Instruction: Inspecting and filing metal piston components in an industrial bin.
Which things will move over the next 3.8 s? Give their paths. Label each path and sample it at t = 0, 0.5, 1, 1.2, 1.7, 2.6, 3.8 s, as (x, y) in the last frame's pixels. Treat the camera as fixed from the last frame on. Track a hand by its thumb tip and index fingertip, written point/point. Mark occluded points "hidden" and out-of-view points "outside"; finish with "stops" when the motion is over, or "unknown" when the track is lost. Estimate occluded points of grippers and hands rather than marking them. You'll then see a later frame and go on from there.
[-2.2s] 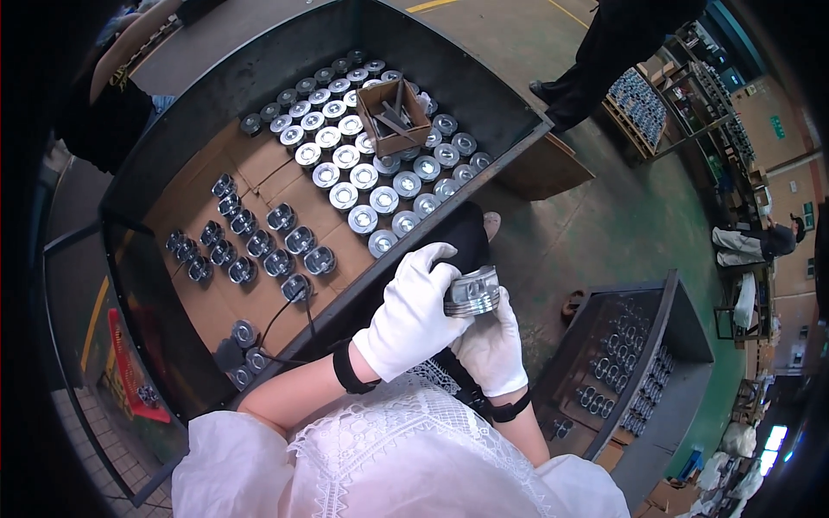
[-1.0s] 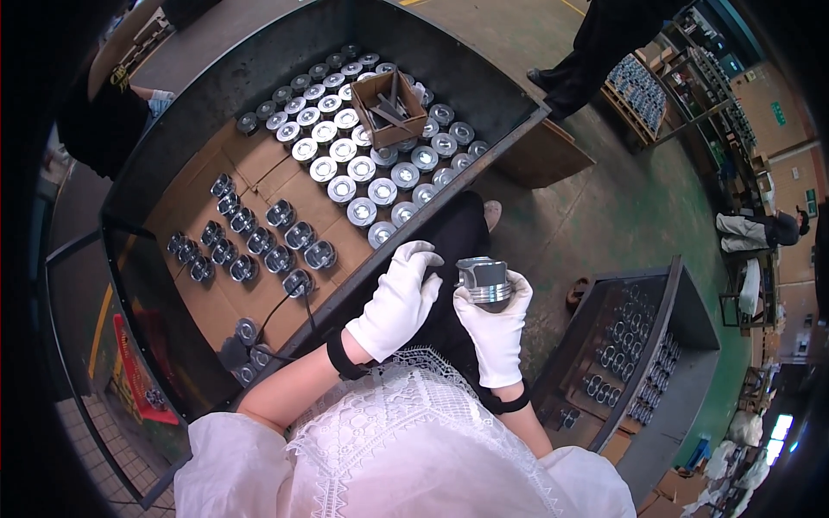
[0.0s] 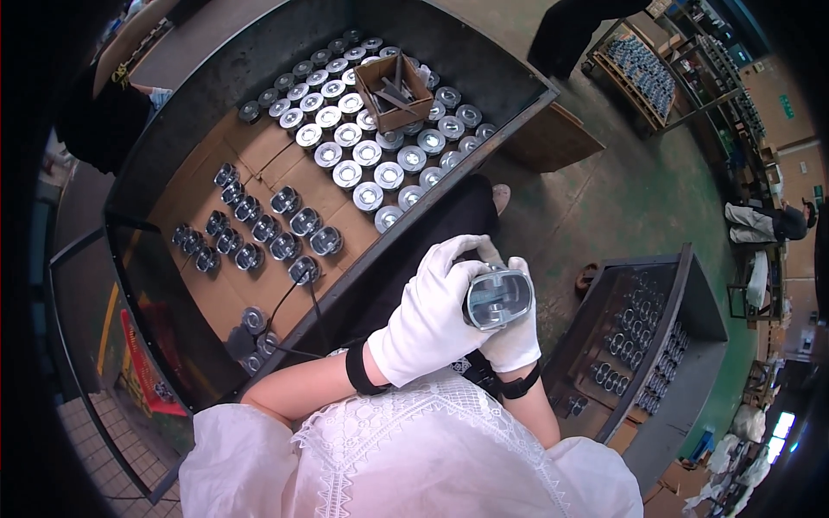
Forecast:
silver metal piston: (497, 299) (493, 297) (494, 293) (498, 302) (392, 278) (276, 180) (277, 170)
left hand: (494, 313)/(489, 267) (487, 313)/(483, 265) (487, 323)/(480, 263) (487, 326)/(490, 271) (401, 288)/(397, 253) (285, 180)/(273, 181) (431, 265)/(415, 212)
right hand: (520, 262)/(482, 242) (543, 261)/(498, 237) (528, 266)/(487, 244) (522, 263)/(483, 243) (463, 245)/(426, 222) (392, 258)/(383, 231) (358, 262)/(365, 219)

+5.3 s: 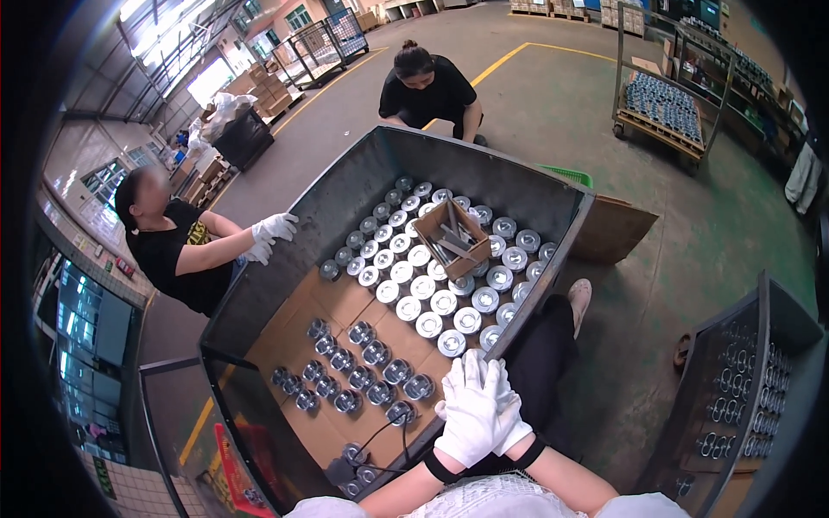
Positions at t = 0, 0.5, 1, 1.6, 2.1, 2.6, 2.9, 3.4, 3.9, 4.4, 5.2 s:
right hand: (443, 408)/(449, 375) (446, 411)/(450, 375) (446, 408)/(453, 380) (446, 409)/(452, 380) (444, 410)/(453, 372) (445, 409)/(451, 375) (442, 412)/(452, 371) (445, 412)/(453, 373) (456, 403)/(465, 372) (453, 404)/(462, 374) (445, 411)/(450, 374)

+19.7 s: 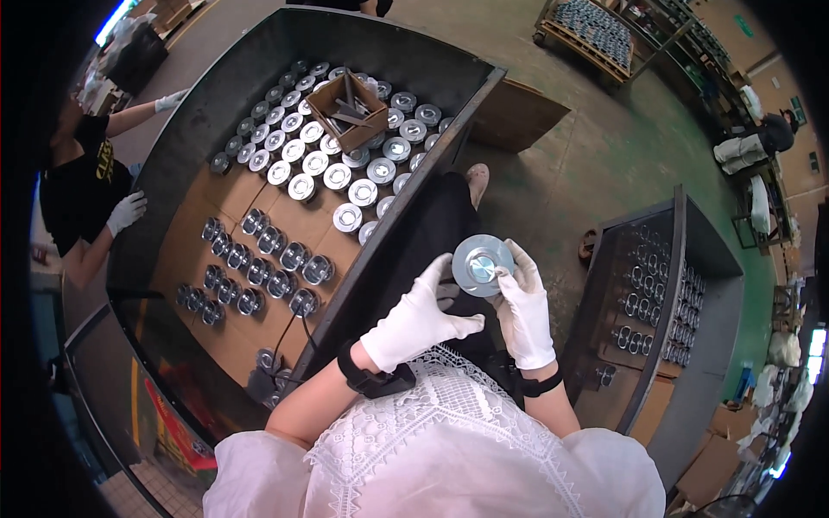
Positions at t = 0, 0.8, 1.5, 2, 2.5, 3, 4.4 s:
silver metal piston: (483, 265) (481, 273) (470, 302) (476, 304) (477, 271) (479, 272) (462, 260)
left hand: (479, 322)/(448, 256) (445, 267)/(459, 258) (449, 265)/(466, 268) (457, 293)/(467, 287) (470, 288)/(458, 253) (458, 278)/(445, 256) (456, 270)/(437, 244)
right hand: (498, 271)/(505, 241) (490, 282)/(501, 266) (482, 279)/(478, 273) (482, 258)/(470, 265) (494, 268)/(461, 258) (512, 261)/(470, 255) (489, 252)/(445, 250)

